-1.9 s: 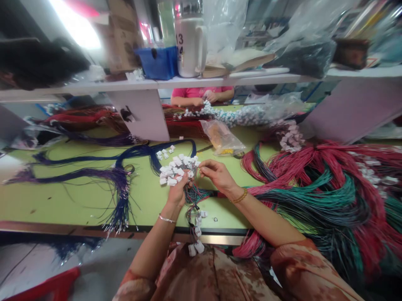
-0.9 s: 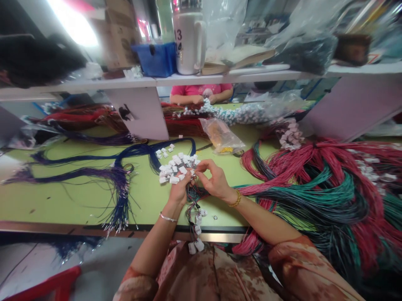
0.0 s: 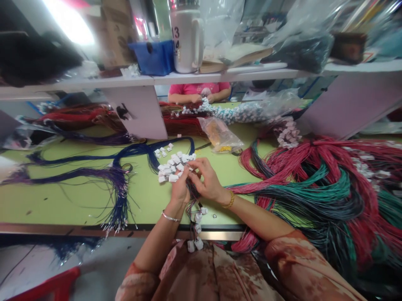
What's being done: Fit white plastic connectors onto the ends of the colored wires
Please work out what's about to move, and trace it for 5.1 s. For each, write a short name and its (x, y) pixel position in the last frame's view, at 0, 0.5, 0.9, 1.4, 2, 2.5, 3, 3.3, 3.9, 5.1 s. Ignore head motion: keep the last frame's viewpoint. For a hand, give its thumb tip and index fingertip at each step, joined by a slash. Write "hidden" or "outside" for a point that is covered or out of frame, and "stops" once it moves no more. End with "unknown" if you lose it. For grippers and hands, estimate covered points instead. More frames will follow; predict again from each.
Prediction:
left hand: (189, 166)/(188, 167) (191, 170)/(187, 164) (194, 172)/(194, 171) (194, 173)/(190, 170) (193, 172)/(193, 171) (195, 174)/(194, 172) (191, 171)/(189, 172) (193, 172)/(188, 173) (193, 170)/(189, 164) (196, 173)/(193, 167)
right hand: (191, 174)/(188, 167) (202, 187)/(201, 189) (202, 162)/(201, 165) (201, 153)/(201, 155) (199, 168)/(197, 169) (201, 174)/(199, 175) (197, 177)/(191, 172) (194, 185)/(186, 177) (199, 151)/(200, 152) (205, 161)/(204, 159)

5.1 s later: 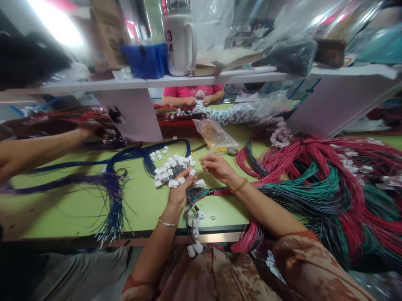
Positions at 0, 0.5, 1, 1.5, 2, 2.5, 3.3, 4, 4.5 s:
left hand: (194, 176)/(191, 169) (196, 178)/(192, 172) (196, 180)/(189, 172) (197, 180)/(189, 172) (195, 177)/(193, 174) (191, 177)/(188, 178) (195, 176)/(192, 174) (193, 176)/(193, 177) (194, 177)/(193, 178)
right hand: (202, 163)/(201, 161) (198, 172)/(198, 171) (199, 174)/(198, 174) (201, 175)/(200, 171) (200, 172)/(196, 168) (198, 153)/(195, 152) (202, 156)/(203, 154) (200, 176)/(198, 177) (200, 178)/(200, 177)

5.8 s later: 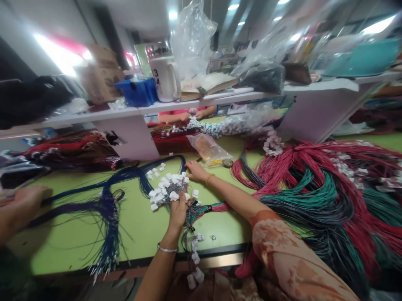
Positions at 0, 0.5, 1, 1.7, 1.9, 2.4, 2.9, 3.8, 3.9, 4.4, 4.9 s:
right hand: (186, 175)/(185, 168) (190, 171)/(189, 172) (217, 170)/(212, 170) (215, 174)/(214, 175) (219, 173)/(216, 174) (213, 174)/(214, 176) (207, 187)/(207, 185) (202, 198)/(202, 200) (201, 197)/(201, 199) (200, 201)/(194, 192) (190, 208)/(186, 197)

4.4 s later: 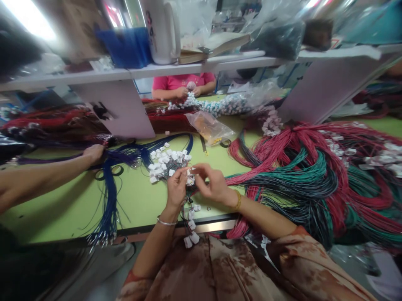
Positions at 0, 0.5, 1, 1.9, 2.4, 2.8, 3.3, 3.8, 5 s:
left hand: (186, 171)/(190, 171) (178, 182)/(171, 170) (180, 191)/(183, 187) (177, 185)/(183, 178) (191, 163)/(186, 161) unknown
right hand: (198, 176)/(192, 167) (187, 183)/(183, 173) (188, 185)/(185, 182) (176, 172)/(187, 173) (183, 176)/(182, 175) (208, 155)/(208, 157) (208, 153)/(209, 154) (212, 145)/(212, 145) (195, 163)/(196, 160)

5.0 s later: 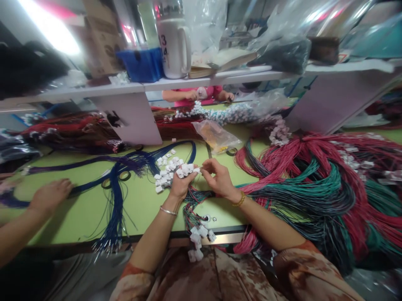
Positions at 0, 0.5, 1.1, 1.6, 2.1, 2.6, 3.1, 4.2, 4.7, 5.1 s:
left hand: (199, 173)/(195, 167) (198, 171)/(192, 168) (195, 169)/(193, 170) (194, 170)/(192, 168) (199, 174)/(195, 168) (199, 174)/(196, 169) (201, 176)/(199, 170) (196, 178)/(199, 175) (196, 170)/(192, 165) (195, 168)/(198, 167)
right hand: (202, 171)/(203, 168) (197, 177)/(198, 168) (214, 162)/(215, 163) (214, 156)/(215, 157) (202, 164)/(201, 164) (203, 165)/(203, 164) (204, 171)/(199, 172) (201, 178)/(196, 171) (218, 159)/(216, 160) (216, 162)/(218, 164)

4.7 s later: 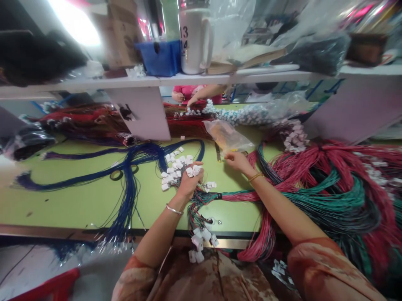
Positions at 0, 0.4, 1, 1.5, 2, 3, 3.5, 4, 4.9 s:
right hand: (227, 160)/(224, 160) (224, 162)/(226, 165) (213, 162)/(212, 162) (210, 170)/(209, 169) (211, 171)/(212, 169) (208, 170)/(211, 168) (211, 169)/(213, 164) (211, 169)/(215, 165) (213, 170)/(215, 169)

